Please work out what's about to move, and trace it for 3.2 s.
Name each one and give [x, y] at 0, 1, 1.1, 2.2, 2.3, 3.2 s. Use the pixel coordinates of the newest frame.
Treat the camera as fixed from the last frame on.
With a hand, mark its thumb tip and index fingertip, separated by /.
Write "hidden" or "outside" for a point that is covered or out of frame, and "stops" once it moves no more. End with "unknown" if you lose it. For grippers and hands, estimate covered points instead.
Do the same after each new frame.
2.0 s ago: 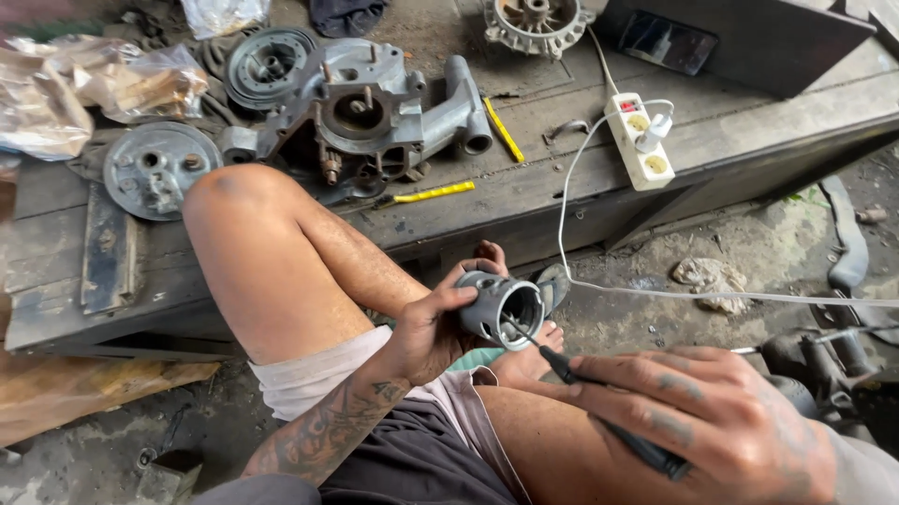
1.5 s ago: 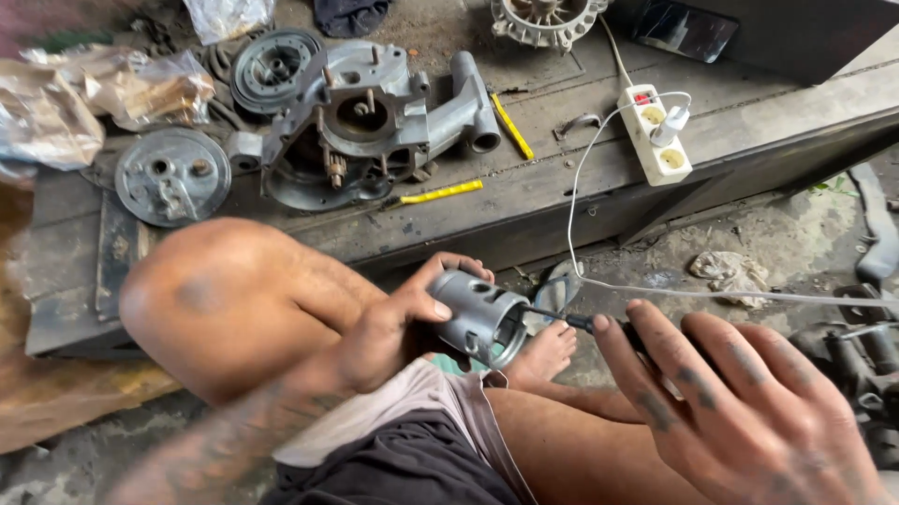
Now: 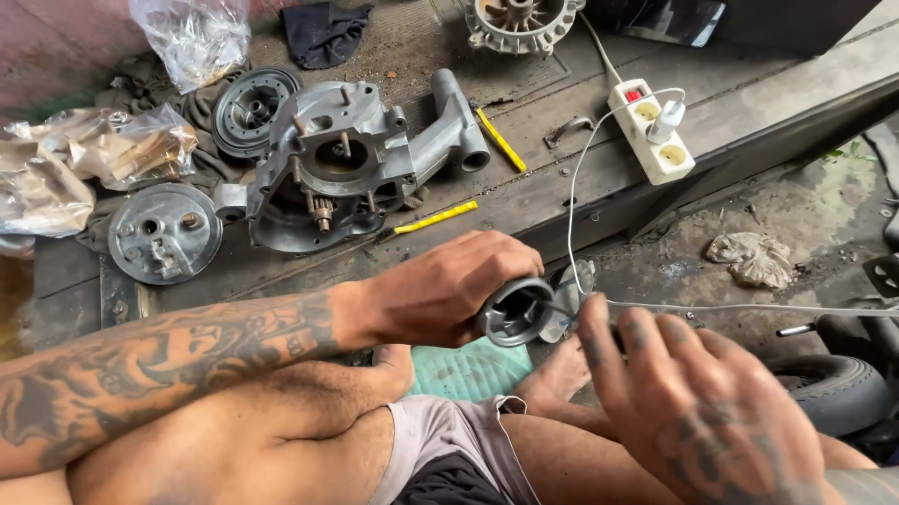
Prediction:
silver metal piston: [515, 311] [483, 331] [490, 324] [408, 311] [381, 305] [499, 305]
black-handled thin metal file: [597, 328] [554, 352] [580, 325] [433, 296] [418, 294] [557, 305]
left hand: [513, 302]/[529, 265] [496, 331]/[497, 289] [517, 346]/[495, 284] [431, 333]/[423, 262] [414, 334]/[400, 249] [480, 346]/[519, 274]
right hand: [609, 352]/[604, 281] [557, 340]/[557, 313] [570, 343]/[564, 318] unknown

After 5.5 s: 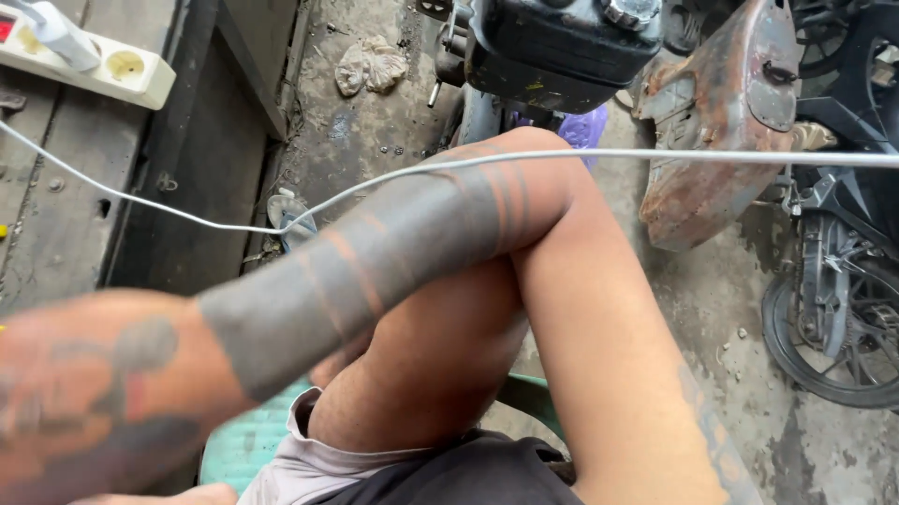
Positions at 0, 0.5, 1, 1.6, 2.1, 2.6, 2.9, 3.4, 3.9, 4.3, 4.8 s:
silver metal piston: hidden [35, 469] [17, 447] [52, 456] [32, 463] [89, 451] outside outside outside outside outside
black-handled thin metal file: hidden [20, 449] [3, 439] [76, 452] [71, 453] [74, 444] [83, 446] outside outside outside outside
right hand: [53, 390]/[47, 381] [126, 405]/[94, 401] [82, 388]/[51, 395] [122, 428]/[146, 399] [123, 430]/[136, 408] [89, 425]/[130, 399] [107, 429]/[99, 420] outside outside outside outside

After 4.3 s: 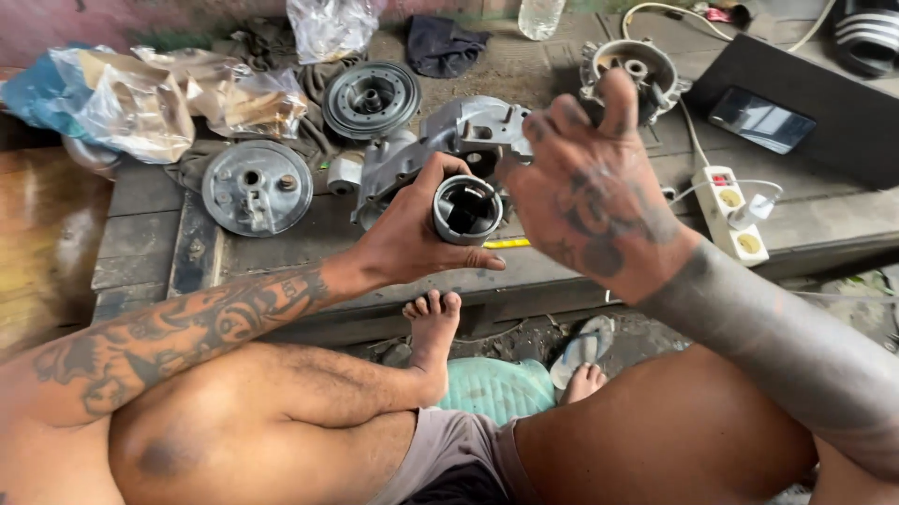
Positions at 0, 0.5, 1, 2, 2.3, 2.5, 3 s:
silver metal piston: [466, 209] [495, 231] [578, 292] [526, 368] [512, 365] [509, 361] [504, 350]
black-handled thin metal file: [503, 189] [576, 163] [701, 270] [589, 265] [601, 223] [591, 228] [565, 210]
small yellow-handled brush: [499, 244] [499, 244] [499, 244] [499, 244] [499, 244] [499, 244] [520, 190]
left hand: [492, 270]/[467, 181] [507, 281]/[499, 188] [567, 342]/[604, 262] [487, 394]/[527, 353] [486, 388]/[523, 349] [489, 381]/[514, 345] [488, 374]/[511, 336]
right hand: [527, 194]/[529, 188] [544, 190]/[548, 191] [625, 244]/[634, 273] [573, 277]/[570, 264] [578, 228]/[584, 226] [576, 223]/[579, 224] [527, 228]/[512, 210]

